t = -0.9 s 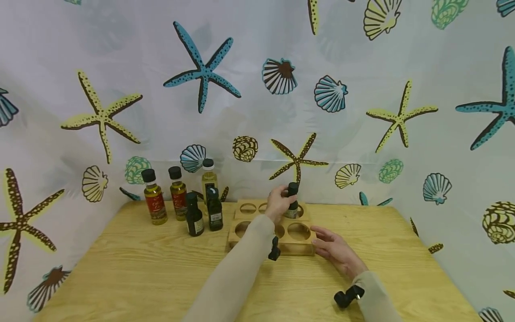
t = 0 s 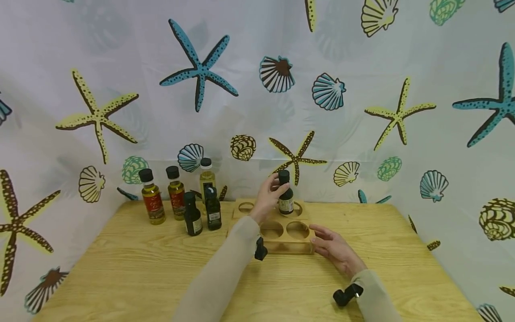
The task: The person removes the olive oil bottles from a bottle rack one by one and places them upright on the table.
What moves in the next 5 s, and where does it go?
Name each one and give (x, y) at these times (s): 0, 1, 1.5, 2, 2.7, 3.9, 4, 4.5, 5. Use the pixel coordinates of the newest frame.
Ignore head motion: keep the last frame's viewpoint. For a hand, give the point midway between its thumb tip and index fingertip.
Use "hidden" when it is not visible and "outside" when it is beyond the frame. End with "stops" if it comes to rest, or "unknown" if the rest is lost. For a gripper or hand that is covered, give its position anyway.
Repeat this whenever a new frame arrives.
small dark olive oil bottle with white label: (286, 194) (274, 200) (261, 203) (248, 207) (227, 212) (199, 220) (198, 220) (191, 221) (186, 223)
left hand: (271, 177) (261, 182) (251, 184) (238, 186) (217, 190) (192, 197) (189, 198) (183, 199) (178, 200)

